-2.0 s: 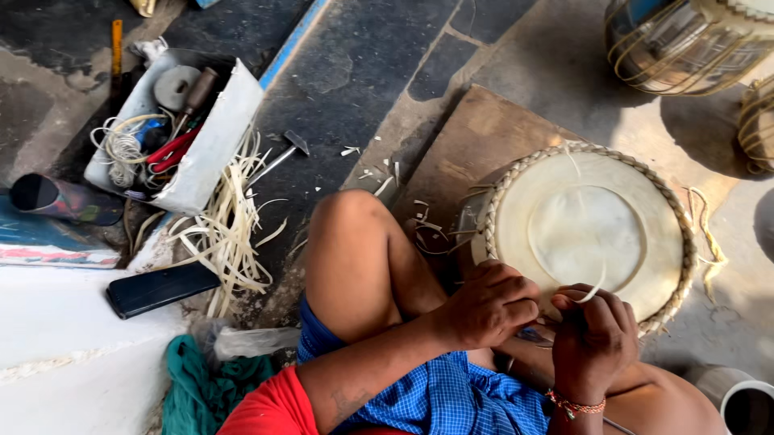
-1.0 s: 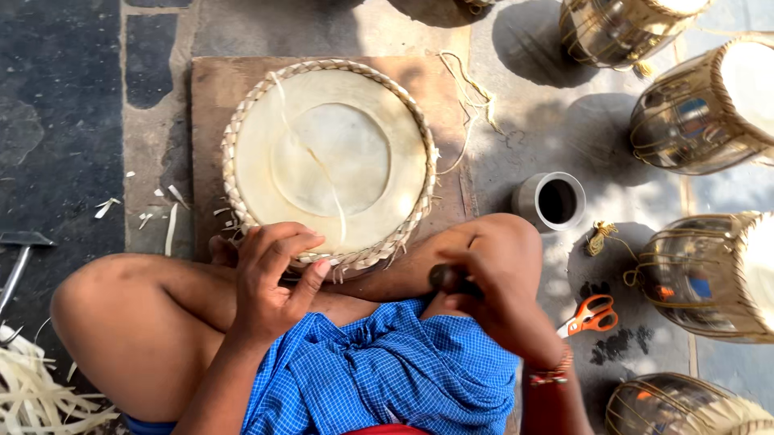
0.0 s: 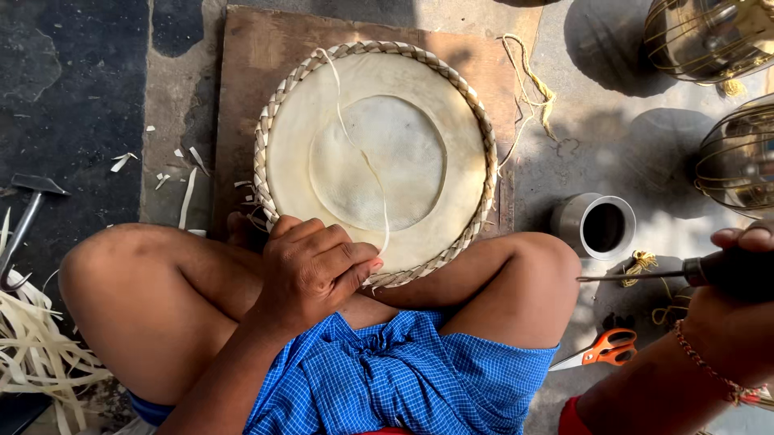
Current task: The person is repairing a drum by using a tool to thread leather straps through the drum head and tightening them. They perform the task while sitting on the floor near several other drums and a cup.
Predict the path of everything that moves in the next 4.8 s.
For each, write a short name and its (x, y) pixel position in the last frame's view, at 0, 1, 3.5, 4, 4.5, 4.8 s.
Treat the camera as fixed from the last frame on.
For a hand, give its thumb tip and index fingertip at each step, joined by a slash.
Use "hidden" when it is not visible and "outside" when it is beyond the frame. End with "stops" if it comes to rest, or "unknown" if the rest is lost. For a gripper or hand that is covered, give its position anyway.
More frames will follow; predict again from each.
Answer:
drum with braided rim and loose lacing: (375, 163) (350, 139) (363, 218) stops
awl with dark wooden handle: (587, 220) (343, 179) hidden (370, 290) stops
short cream leather strip: hidden hidden (153, 295) (98, 312) (326, 426) (330, 420)
left hand: (381, 261)/(373, 253) (368, 231)/(360, 226) (162, 314)/(158, 310) (98, 336)/(112, 329) (349, 410)/(357, 404) (363, 395)/(369, 372)

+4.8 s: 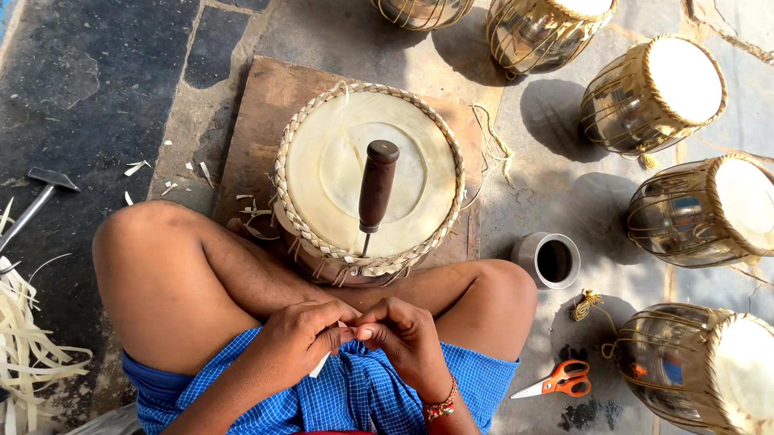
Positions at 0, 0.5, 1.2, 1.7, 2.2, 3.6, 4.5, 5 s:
awl with dark wooden handle: (376, 196) (376, 196) (382, 195) (374, 200) (385, 205) (386, 337) (402, 310) (402, 310)
short cream leather strip: (322, 362) (335, 322) (352, 273) (327, 323) (349, 308) (373, 280) (392, 255) (398, 245)
left hand: (353, 335)/(358, 321) (348, 325)/(353, 316) (346, 278)/(348, 275) (353, 279)/(353, 274) (362, 277)/(357, 274) (364, 283)/(359, 260) (368, 279)/(366, 286) (362, 280)/(356, 279)
right hand: (361, 329)/(364, 330) (363, 315)/(362, 292) (383, 175)/(423, 123) (366, 155)/(370, 138) (387, 159)/(387, 146) (367, 369)/(357, 325) (384, 248)/(390, 250) (389, 240)/(400, 225)

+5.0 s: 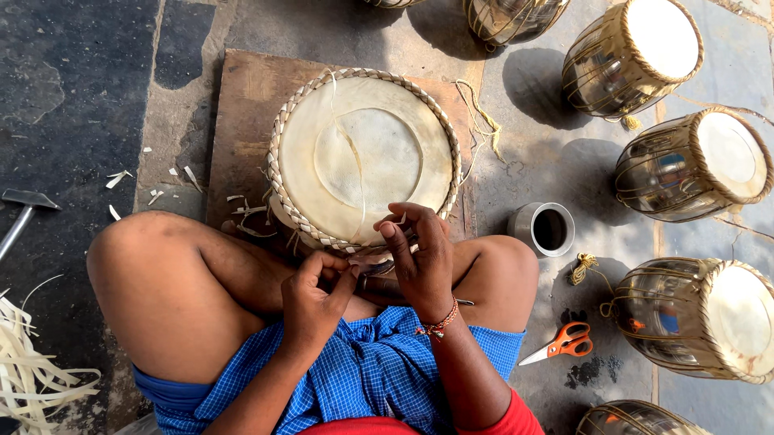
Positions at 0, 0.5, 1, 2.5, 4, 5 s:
awl with dark wooden handle: (399, 295) (399, 295) (399, 295) (489, 206) (477, 306) (407, 329)
short cream leather strip: (392, 227) (375, 239) (384, 222) (384, 222) hidden hidden
left hand: (358, 265)/(352, 264) (359, 256)/(356, 258) (334, 267)/(324, 267) (390, 262)/(388, 237) (392, 264)/(375, 255) (389, 263)/(379, 251)
right hand: (382, 223)/(392, 207) (377, 229)/(391, 205) (449, 240)/(449, 236) (529, 204)/(575, 167) (482, 330)/(460, 286) (410, 349)/(414, 308)

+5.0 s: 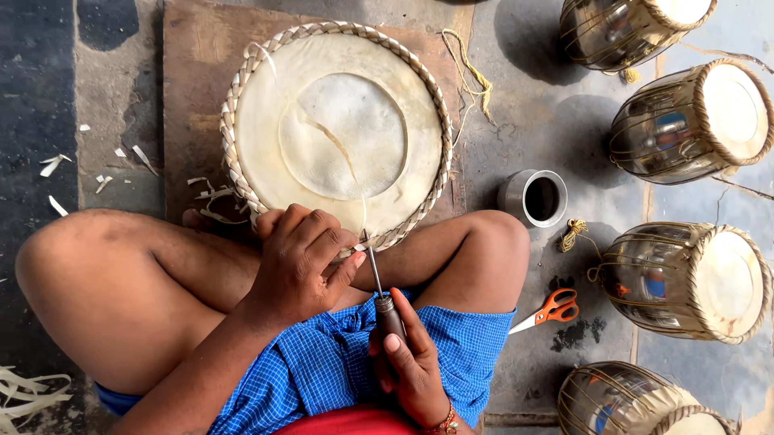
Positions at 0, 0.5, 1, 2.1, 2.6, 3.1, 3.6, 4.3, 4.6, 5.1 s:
awl with dark wooden handle: (388, 317) (397, 345) (400, 342) (400, 342) (400, 342) (401, 344) (380, 318) (377, 314) stops
long cream leather strap: (339, 147) (377, 207) (421, 275) (395, 193) (425, 182) (357, 156) (352, 150) (347, 148) (350, 147) (354, 148)
left hand: (364, 254)/(352, 242) (423, 207)/(444, 197) (377, 247)/(397, 232) (385, 295)/(372, 288) (407, 291)/(405, 265) (352, 235)/(347, 229) (341, 236)/(332, 236) (340, 230)/(333, 230) (337, 225)/(330, 224) (344, 232)/(335, 234)
right hand: (392, 339)/(394, 293) (386, 369)/(400, 317) (437, 301)/(418, 298) (398, 284)/(381, 280) (399, 290)/(392, 282) (381, 327)/(400, 272) (365, 337)/(369, 275) stops

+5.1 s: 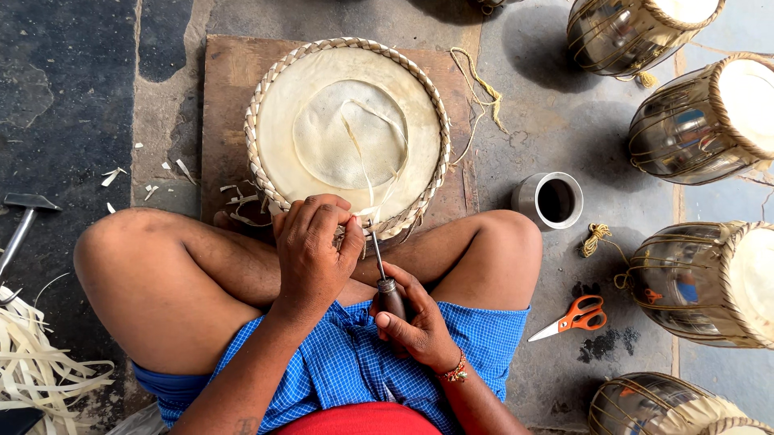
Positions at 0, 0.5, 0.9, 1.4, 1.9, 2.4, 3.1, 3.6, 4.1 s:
awl with dark wooden handle: (391, 297) (393, 299) (396, 301) (394, 301) (399, 311) (369, 318) (382, 301) stops
long cream leather strap: (360, 143) (368, 140) (370, 140) (372, 141) (378, 139) (381, 139) (378, 143) (377, 181) (391, 285)
left hand: (355, 220)/(347, 221) (365, 220)/(365, 213) (359, 214)/(358, 209) (364, 211)/(355, 213) (372, 220)/(361, 221) (369, 229)/(364, 223) (372, 219)/(363, 217) stops
right hand: (379, 317)/(383, 265) (382, 318)/(383, 265) (391, 318)/(385, 266) (384, 317)/(385, 266) (374, 317)/(371, 270) (385, 319)/(364, 307) (383, 250)/(381, 238) (395, 297)/(401, 290) (465, 317)/(446, 302)

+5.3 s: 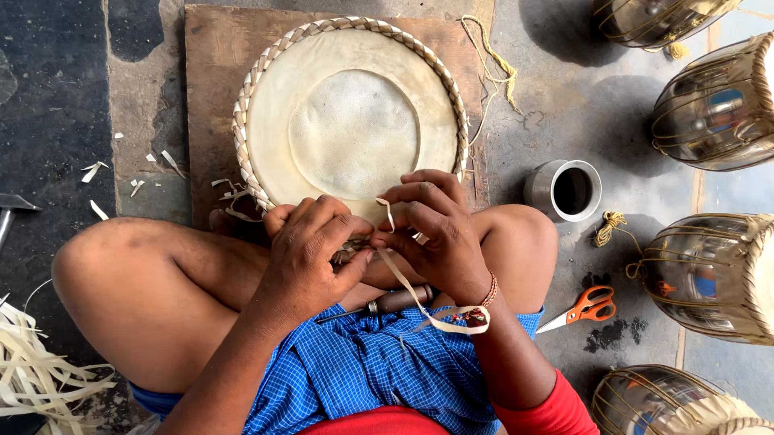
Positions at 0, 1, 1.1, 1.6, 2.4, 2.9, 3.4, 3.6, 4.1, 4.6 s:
drum with braided rim and loose lacing: (350, 128) (357, 126) (354, 115) (364, 104) (367, 96) (352, 137) (350, 137) (351, 145) (342, 138) (345, 128)
long cream leather strap: (417, 302) (433, 229) (456, 189) (457, 92) (464, 104) (411, 322) (385, 282) (396, 283) (349, 238) (346, 226)
left hand: (371, 254)/(365, 235) (370, 196)/(364, 173) (372, 169)/(366, 146) (381, 100)/(368, 71) (386, 116)/(366, 87) (363, 255)/(356, 236) (370, 256)/(364, 243) (364, 256)/(353, 236) (347, 260)/(335, 251) (339, 247)/(330, 252)
right hand: (370, 239)/(385, 221) (386, 175)/(392, 165) (392, 149)/(397, 138) (395, 71)/(405, 69) (389, 82)/(398, 74) (408, 231)/(418, 221) (396, 308)/(393, 319) (410, 274)/(415, 273) (356, 198)/(371, 199) (355, 209)/(368, 211)

